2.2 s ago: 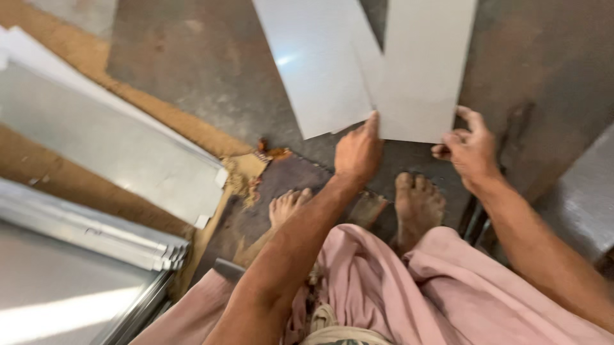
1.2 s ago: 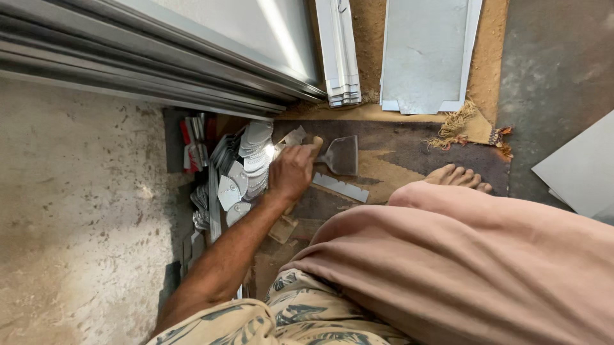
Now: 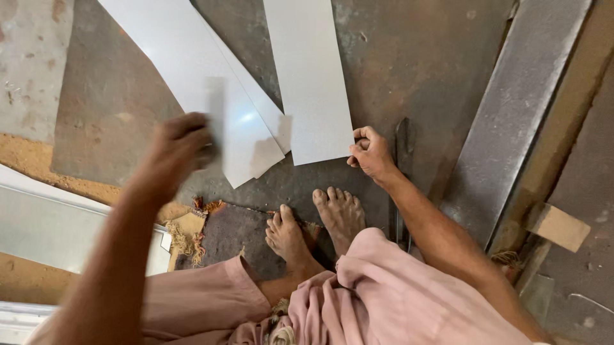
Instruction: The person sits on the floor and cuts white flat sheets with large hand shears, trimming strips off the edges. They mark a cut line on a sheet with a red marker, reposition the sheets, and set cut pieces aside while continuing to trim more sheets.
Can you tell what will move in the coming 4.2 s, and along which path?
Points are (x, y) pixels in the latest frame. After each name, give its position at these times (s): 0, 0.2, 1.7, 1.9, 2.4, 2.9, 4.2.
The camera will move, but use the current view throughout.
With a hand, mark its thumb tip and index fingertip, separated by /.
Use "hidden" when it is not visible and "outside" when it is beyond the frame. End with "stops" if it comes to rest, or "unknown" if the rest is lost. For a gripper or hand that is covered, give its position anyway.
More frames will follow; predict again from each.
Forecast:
white metal sheet: (307, 67) (310, 76) (317, 118) (319, 119) (318, 122) (317, 115) (326, 100)
small metal template strip with red printed back: (215, 115) (312, 140) (324, 159) (325, 160) (324, 160) (328, 152) (341, 148)
large dark hand shears: (402, 177) (402, 177) (402, 177) (402, 177) (402, 177) (402, 177) (381, 180)
left hand: (217, 123)/(219, 131) (303, 145)/(307, 147) (294, 170)/(291, 164) (295, 170)/(293, 164) (306, 163)/(306, 158) (315, 150)/(304, 141) (333, 148)/(322, 140)
right hand: (343, 138)/(344, 130) (345, 143)/(347, 134) (348, 162)/(347, 148) (349, 162)/(347, 150) (353, 161)/(347, 149) (394, 190)/(419, 167) (387, 250)/(377, 242)

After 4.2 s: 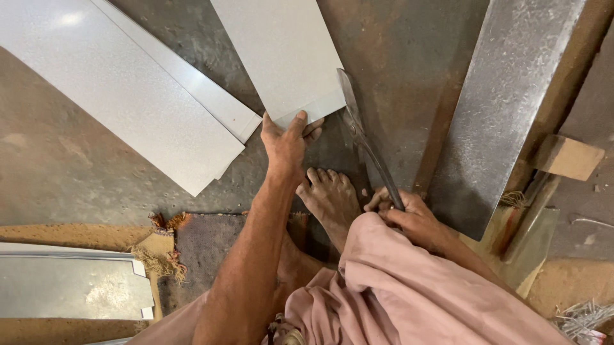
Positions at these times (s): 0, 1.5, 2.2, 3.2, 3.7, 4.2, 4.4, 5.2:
white metal sheet: (278, 50) (301, 52) (304, 49) (310, 52) (315, 53) (323, 51) (322, 50) outside
small metal template strip with red printed back: (312, 109) (333, 98) (339, 96) (346, 93) (350, 90) (359, 86) (358, 88) (562, 89)
large dark hand shears: (366, 144) (356, 139) (361, 141) (358, 139) (362, 147) (355, 147) (353, 148) (374, 144)
left hand: (301, 113)/(286, 103) (317, 104)/(303, 97) (324, 101)/(308, 95) (329, 101)/(314, 99) (314, 115)/(314, 117) (323, 113)/(323, 115) (323, 113)/(324, 114) (348, 101)/(349, 102)
right hand: (383, 215)/(372, 208) (387, 212)/(376, 206) (386, 215)/(382, 215) (390, 204)/(383, 204) (394, 216)/(389, 216) (390, 212)/(382, 211) (389, 208)/(380, 206) (413, 123)/(413, 93)

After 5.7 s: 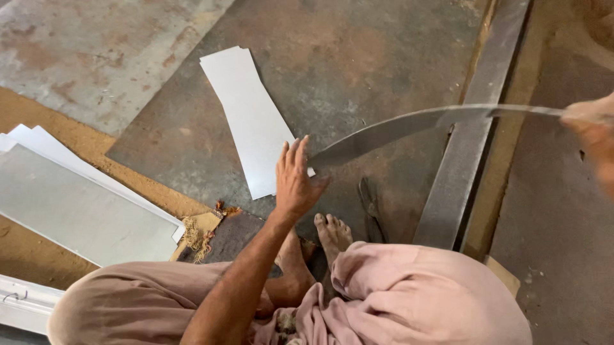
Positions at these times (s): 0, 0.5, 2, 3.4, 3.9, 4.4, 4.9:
white metal sheet: (422, 120) (353, 118) (334, 184) stops
small metal template strip with red printed back: (597, 117) (509, 64) (355, 215) (326, 211) stops
left hand: (328, 178)/(306, 140) (325, 184)/(315, 175) (304, 216)/(302, 208) (302, 209)/(299, 205) (301, 208)/(298, 205) (303, 207)/(299, 204) (315, 207)/(313, 207)
right hand: (489, 173)/(480, 156) (418, 130)/(426, 111) (347, 227)/(357, 206) (344, 223)/(348, 205) (344, 222)/(347, 207) (347, 222)/(347, 211) (350, 220)/(350, 211)

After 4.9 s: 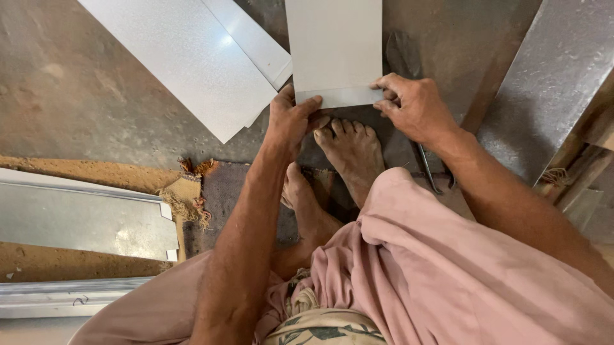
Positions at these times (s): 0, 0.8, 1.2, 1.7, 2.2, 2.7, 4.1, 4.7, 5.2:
white metal sheet: (335, 43) outside outside outside outside (376, 2) (381, 4) (381, 1) outside
small metal template strip with red printed back: (339, 97) (352, 29) (356, 64) (357, 66) (362, 67) (380, 61) (395, 55) (394, 57) (403, 52)
large dark hand shears: (413, 96) (417, 135) (413, 108) (407, 102) (408, 112) (398, 100) (397, 98) (398, 98) (395, 119)
left hand: (318, 96)/(315, 90) (328, 34)/(320, 23) (338, 67)/(329, 54) (342, 71)/(332, 58) (344, 71)/(335, 60) (357, 70)/(348, 58) (368, 68)/(358, 62) (354, 68)/(346, 68) (356, 76)/(355, 74)
right hand: (376, 103)/(374, 86) (417, 182)/(426, 173) (412, 174)/(408, 167) (405, 162)/(400, 157) (406, 176)/(403, 170) (405, 172)/(397, 161) (402, 168)/(398, 159) (407, 160)/(402, 158) (410, 174)/(401, 166)

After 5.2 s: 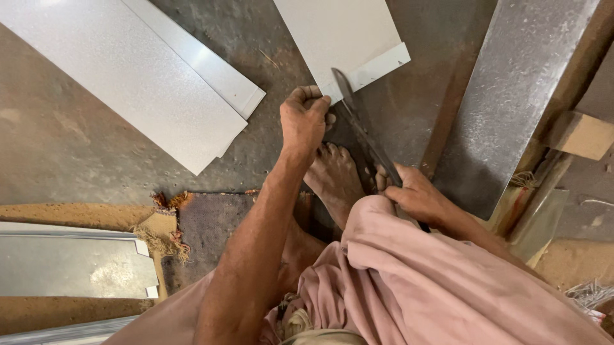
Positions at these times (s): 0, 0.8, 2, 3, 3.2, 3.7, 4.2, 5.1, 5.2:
white metal sheet: (339, 34) (338, 34) (274, 70) stops
white metal sheet: (127, 67) (127, 67) (130, 68) (238, 70) (238, 77) (241, 89) (235, 89) (220, 93) (221, 92)
small metal template strip with red printed back: (368, 72) (370, 72) (271, 80) (331, 68) (317, 86) (317, 89) (267, 103) (269, 126) (270, 125)
large dark hand shears: (365, 139) (357, 129) (318, 175) stops
left hand: (326, 97)/(325, 95) (329, 97)/(328, 95) (200, 157)/(187, 153) (251, 122)/(241, 107) (259, 133)/(234, 113) (265, 140)/(235, 120) (241, 138)/(236, 127) (236, 141)/(233, 141) (237, 143)/(234, 140)
right hand: (387, 189)/(377, 181) (380, 179)/(374, 175) (284, 96)/(295, 86) (320, 94)/(327, 77) (319, 109)/(322, 82) (318, 111)/(321, 86) (288, 103)/(269, 99) (295, 126)/(291, 106) (298, 124)/(292, 104)

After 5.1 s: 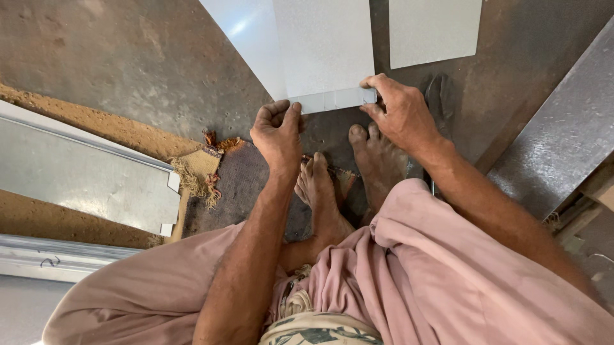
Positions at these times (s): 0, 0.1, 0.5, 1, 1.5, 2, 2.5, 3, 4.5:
white metal sheet: (324, 46) (325, 45) (326, 49) (323, 51) (329, 52) (325, 49) (330, 46) (341, 28) (355, 38)
small metal template strip with red printed back: (333, 100) (334, 99) (334, 99) (330, 102) (334, 102) (333, 102) (345, 95) (363, 75) (376, 96)
large dark hand shears: (439, 125) (439, 125) (439, 125) (439, 125) (439, 125) (439, 125) (439, 125) (449, 141) (445, 120)
left hand: (294, 105)/(289, 105) (295, 107)/(290, 104) (296, 110)/(288, 101) (293, 110)/(286, 104) (296, 112)/(291, 108) (308, 106)/(305, 97) (324, 94)/(311, 79) (342, 77)/(328, 66) (361, 96)/(348, 85)
right hand: (360, 106)/(365, 85) (363, 106)/(366, 84) (369, 102)/(375, 79) (366, 107)/(370, 86) (369, 107)/(372, 87) (368, 107)/(371, 86) (392, 113)/(409, 81) (420, 207)/(425, 195) (429, 197)/(423, 191)

